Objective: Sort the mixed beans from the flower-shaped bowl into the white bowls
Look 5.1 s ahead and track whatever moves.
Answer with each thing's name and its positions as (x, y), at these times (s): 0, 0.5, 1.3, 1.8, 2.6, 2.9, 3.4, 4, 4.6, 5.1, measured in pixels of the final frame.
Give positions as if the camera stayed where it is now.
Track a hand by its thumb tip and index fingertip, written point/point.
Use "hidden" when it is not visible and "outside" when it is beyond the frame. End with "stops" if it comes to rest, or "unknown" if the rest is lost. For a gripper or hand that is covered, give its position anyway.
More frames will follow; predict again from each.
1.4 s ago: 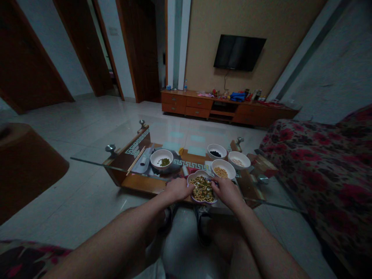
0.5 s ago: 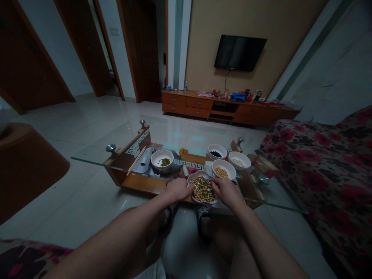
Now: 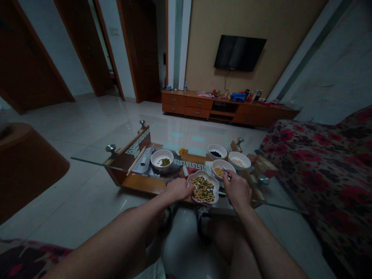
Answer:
small purple-handled spoon: (226, 173) (217, 176) (210, 180) (209, 180) (229, 172) (225, 172) (206, 182) (205, 184) (205, 184) (227, 174)
right hand: (226, 173)/(226, 172) (216, 177)/(215, 175) (211, 182)/(209, 180) (211, 182)/(209, 180) (229, 172)/(229, 171) (224, 173)/(224, 171) (207, 183)/(205, 183) (206, 186)/(205, 185) (206, 186)/(204, 185) (227, 174)/(225, 173)

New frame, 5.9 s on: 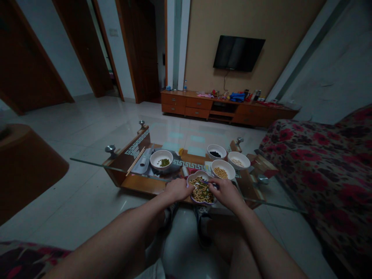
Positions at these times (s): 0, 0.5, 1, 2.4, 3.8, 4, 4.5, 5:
small purple-handled spoon: (208, 183) (205, 187) (205, 187) (218, 179) (203, 193) (201, 184) (203, 182) (210, 185)
right hand: (210, 184)/(207, 183) (207, 187)/(204, 188) (206, 188)/(204, 188) (217, 181)/(217, 181) (203, 193)/(201, 194) (203, 187)/(201, 188) (203, 184)/(203, 184) (211, 186)/(208, 187)

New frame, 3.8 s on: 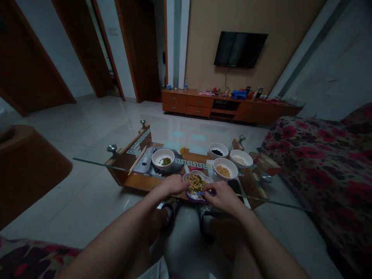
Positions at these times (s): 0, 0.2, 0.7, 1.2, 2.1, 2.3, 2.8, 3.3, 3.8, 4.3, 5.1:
small purple-handled spoon: (205, 191) (203, 183) (205, 181) (212, 184) (214, 181) (213, 181) (211, 177) stops
right hand: (206, 191)/(203, 193) (205, 185)/(203, 186) (206, 182)/(205, 183) (214, 184)/(211, 185) (215, 184)/(214, 184) (213, 183)/(213, 182) (213, 180)/(213, 177) stops

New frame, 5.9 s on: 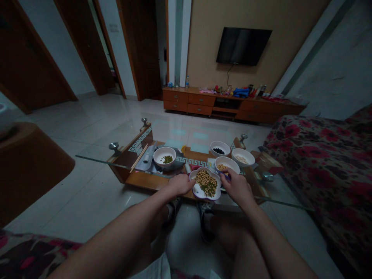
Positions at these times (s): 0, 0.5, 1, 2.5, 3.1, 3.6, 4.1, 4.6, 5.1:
small purple-handled spoon: (223, 174) (219, 178) (218, 178) (220, 175) (218, 177) (217, 177) (217, 176) (232, 171) (222, 175)
right hand: (223, 175)/(222, 173) (219, 180)/(220, 179) (219, 181)/(219, 179) (219, 178)/(219, 176) (218, 181)/(217, 179) (217, 181)/(216, 179) (217, 179)/(216, 178) (231, 171)/(231, 169) (221, 177)/(221, 175)

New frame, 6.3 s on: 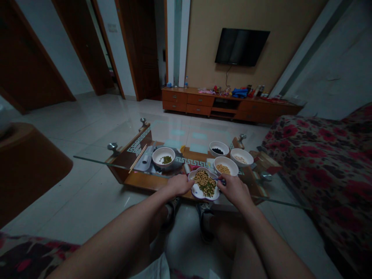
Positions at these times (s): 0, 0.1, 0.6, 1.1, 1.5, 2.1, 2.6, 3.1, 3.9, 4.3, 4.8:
small purple-handled spoon: (219, 179) (218, 179) (222, 174) (231, 171) (221, 174) (213, 178) (213, 178) (217, 176) (218, 174) (213, 173) (213, 175)
right hand: (219, 182)/(219, 181) (219, 182)/(219, 181) (221, 176)/(221, 174) (231, 171)/(232, 169) (220, 177)/(219, 174) (214, 181)/(213, 179) (214, 181)/(212, 179) (217, 178)/(215, 176) (218, 176)/(217, 175) (214, 177)/(213, 176) (213, 177)/(212, 174)

